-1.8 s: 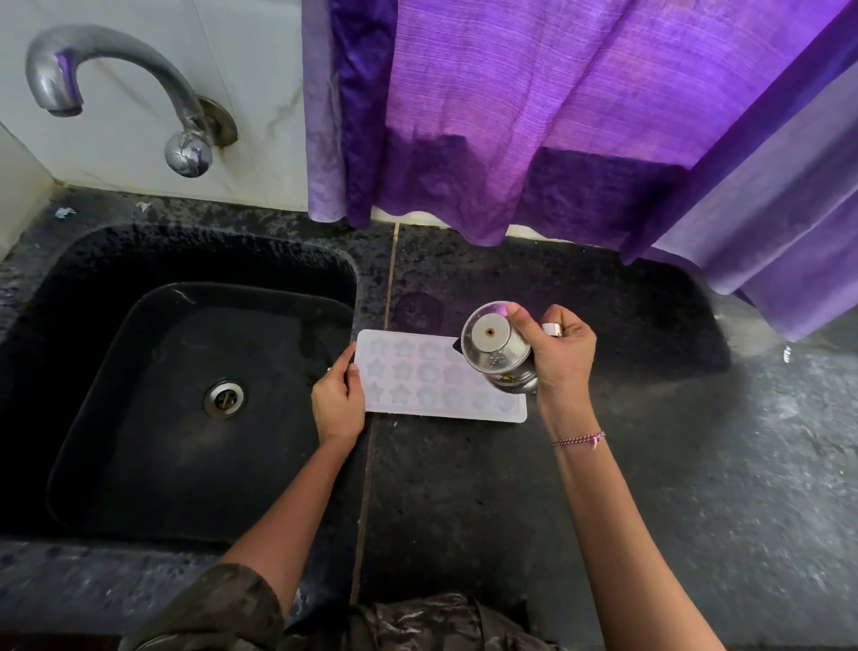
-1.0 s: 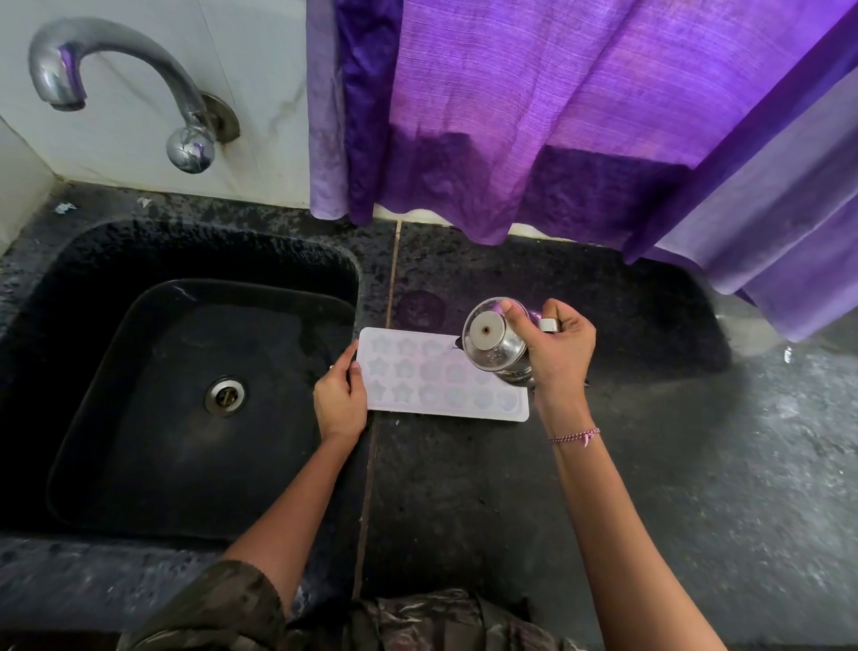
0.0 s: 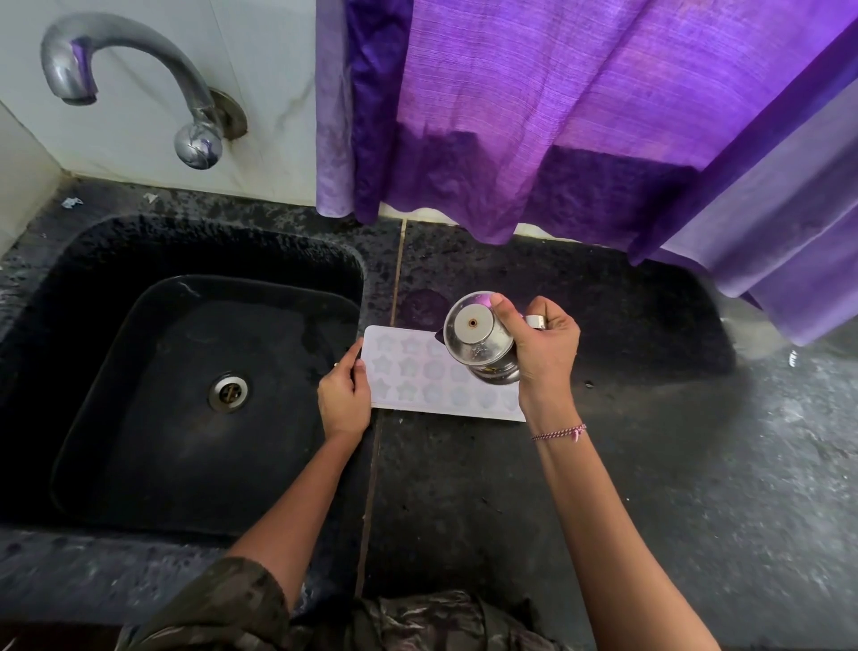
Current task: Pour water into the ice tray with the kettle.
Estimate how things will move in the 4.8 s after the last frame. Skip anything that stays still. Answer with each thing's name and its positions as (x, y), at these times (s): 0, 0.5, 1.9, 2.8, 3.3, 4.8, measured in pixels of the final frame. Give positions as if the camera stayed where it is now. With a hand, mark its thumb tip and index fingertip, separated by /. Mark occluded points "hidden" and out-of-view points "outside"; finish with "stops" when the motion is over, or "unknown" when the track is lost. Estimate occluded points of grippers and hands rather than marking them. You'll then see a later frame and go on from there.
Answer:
small steel kettle: (484, 337) (475, 338) (469, 327) (443, 326) (444, 327) (439, 353)
right hand: (491, 299)/(534, 333) (477, 301)/(520, 333) (482, 287)/(520, 321) (445, 288)/(484, 322) (453, 287)/(495, 321) (439, 316)/(483, 353)

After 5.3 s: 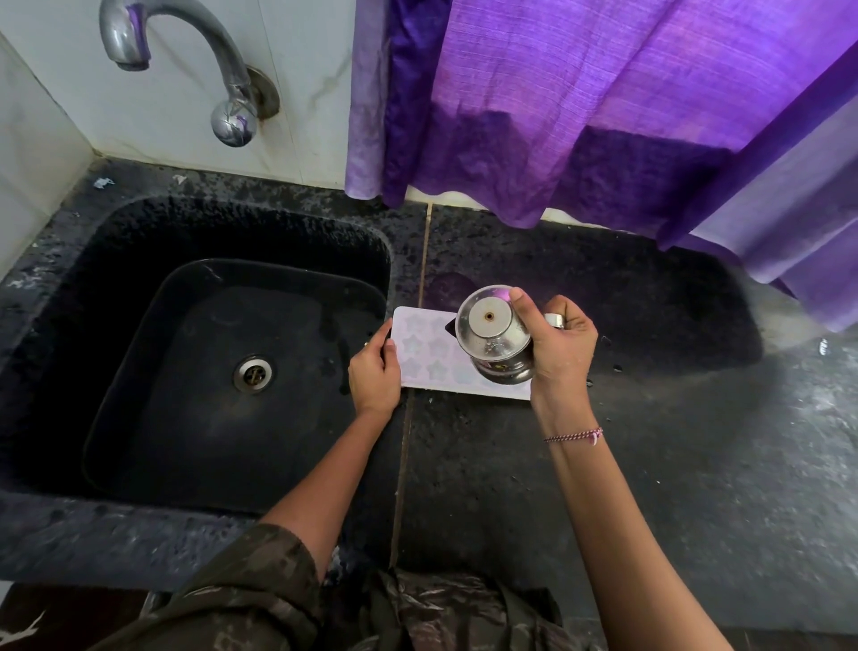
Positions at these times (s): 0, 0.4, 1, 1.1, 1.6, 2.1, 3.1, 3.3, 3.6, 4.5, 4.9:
small steel kettle: (497, 333) (504, 342) (507, 342) (508, 341) (530, 343) (538, 351) (537, 350) (539, 347) (550, 342) (568, 351) (572, 349)
right hand: (511, 293)/(552, 328) (507, 303)/(554, 340) (507, 305)/(550, 341) (509, 304)/(552, 341) (546, 303)/(589, 341) (542, 315)/(591, 353) (536, 314)/(580, 350) (541, 311)/(590, 348) (563, 305)/(607, 341) (572, 317)/(615, 353) (576, 315)/(613, 354)

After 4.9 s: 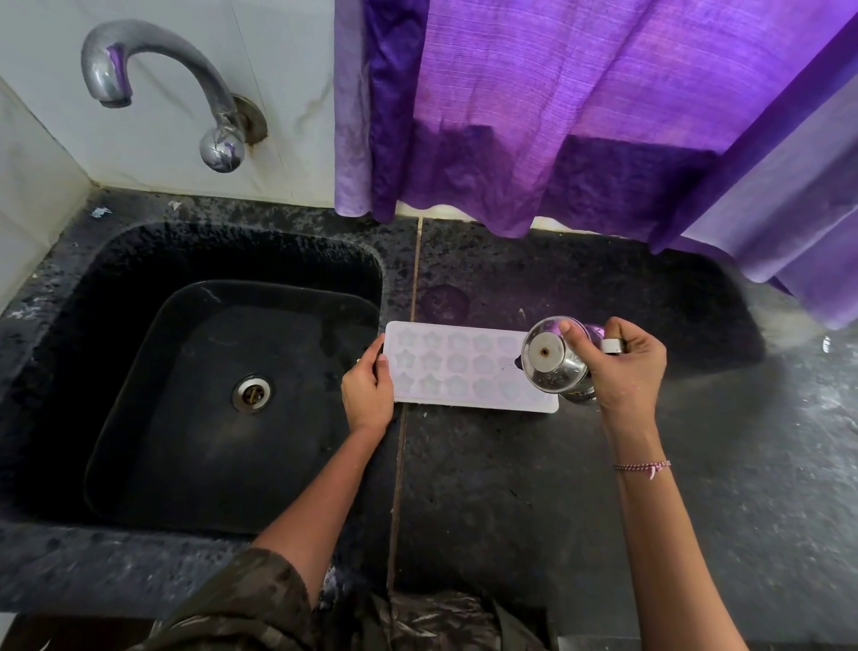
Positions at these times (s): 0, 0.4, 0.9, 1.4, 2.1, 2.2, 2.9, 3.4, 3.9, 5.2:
small steel kettle: (560, 358) (568, 358) (583, 362) (588, 359) (599, 354) (602, 352) (614, 360) (613, 362) (622, 355) (478, 269)
left hand: (378, 357)/(382, 336) (378, 358)/(382, 335) (377, 357)/(381, 335) (377, 359)/(381, 337) (376, 359)/(381, 339) (377, 359)/(381, 340) (377, 360)/(382, 339) (378, 359)/(381, 341) (378, 359)/(381, 340) (452, 247)/(463, 246)
right hand: (563, 324)/(602, 362) (579, 322)/(623, 358) (594, 325)/(639, 359) (587, 325)/(643, 355) (603, 319)/(662, 346) (609, 318)/(665, 345) (616, 328)/(670, 362) (611, 328)/(669, 361) (633, 319)/(690, 355) (498, 236)/(520, 258)

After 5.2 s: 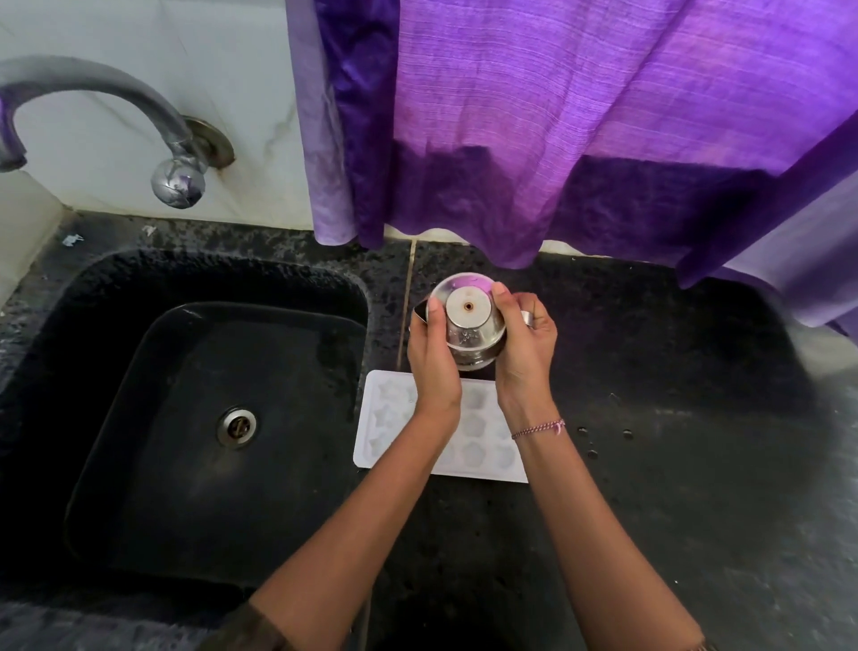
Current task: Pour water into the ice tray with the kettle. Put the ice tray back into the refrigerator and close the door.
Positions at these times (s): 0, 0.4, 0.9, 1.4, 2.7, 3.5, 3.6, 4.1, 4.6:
small steel kettle: (468, 321) (456, 308) (454, 317) (452, 319) (452, 319) (452, 319) (452, 319) hidden hidden
white ice tray: (453, 428) (453, 428) (453, 428) (453, 428) (407, 466) outside outside outside outside
left hand: (434, 300)/(450, 295) (428, 291)/(441, 288) (431, 299)/(441, 297) (377, 319)/(387, 306) (306, 475)/(300, 439) outside outside outside unknown
right hand: (489, 287)/(514, 316) (474, 280)/(476, 273) (474, 289)/(475, 282) (521, 339)/(519, 323) (505, 436)/(506, 408) (303, 596)/(283, 581) (274, 646)/(253, 633) outside outside

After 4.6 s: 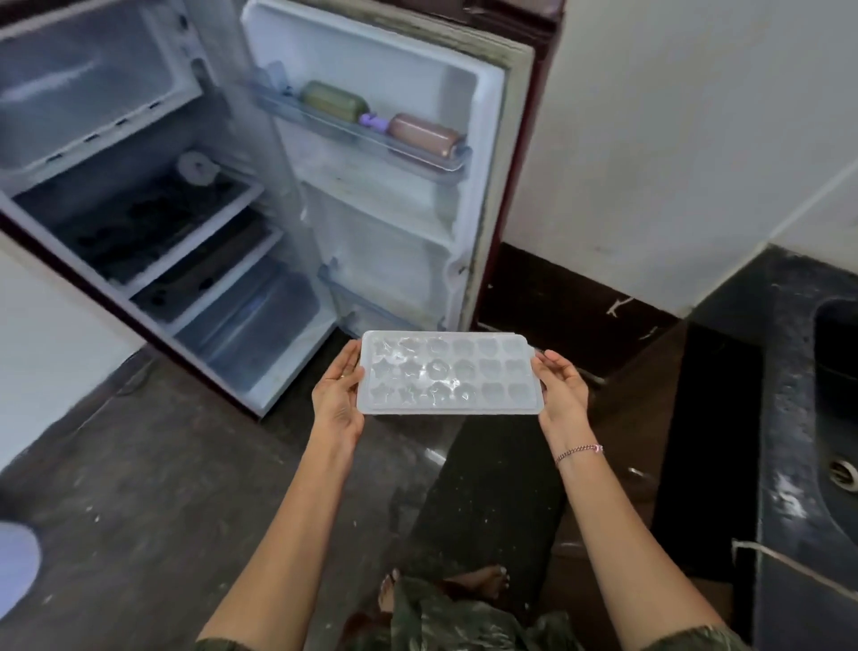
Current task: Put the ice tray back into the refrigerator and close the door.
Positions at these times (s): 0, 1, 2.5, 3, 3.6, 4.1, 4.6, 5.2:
white ice tray: (450, 373) (263, 270) (93, 115) (70, 114) (60, 104) (68, 96) stops
left hand: (362, 372)/(357, 345) (182, 307)/(164, 292) outside unknown
right hand: (526, 363)/(537, 355) (315, 222)/(320, 211) (165, 87)/(148, 78) (137, 76)/(123, 68) (113, 56)/(92, 36) (82, 94)/(73, 65) (114, 121)/(106, 96) (156, 142)/(147, 115)

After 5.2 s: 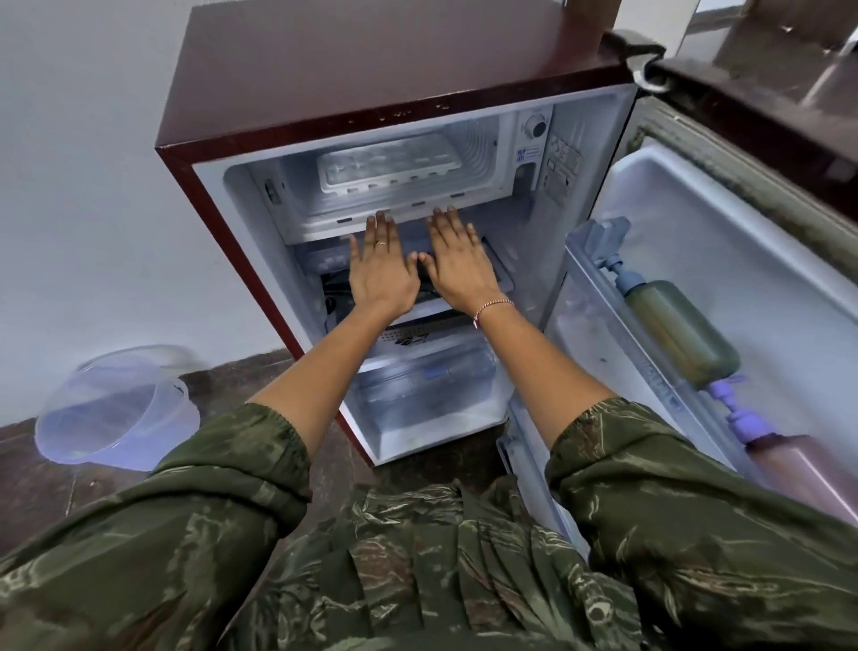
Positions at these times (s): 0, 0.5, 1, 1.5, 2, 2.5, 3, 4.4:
maroon refrigerator door: (697, 342) (697, 342) (697, 342) (697, 342) (697, 342) (697, 342) (650, 388) (504, 348)
left hand: (412, 253)/(385, 220) (456, 304)/(420, 269) (510, 383)/(462, 339) (607, 484)/(534, 426) outside/(838, 550) outside outside (513, 558)/(409, 474)
right hand: (425, 254)/(437, 219) (469, 305)/(477, 262) (518, 391)/(524, 338) (618, 486)/(642, 406) outside outside outside (530, 635)/(542, 577)

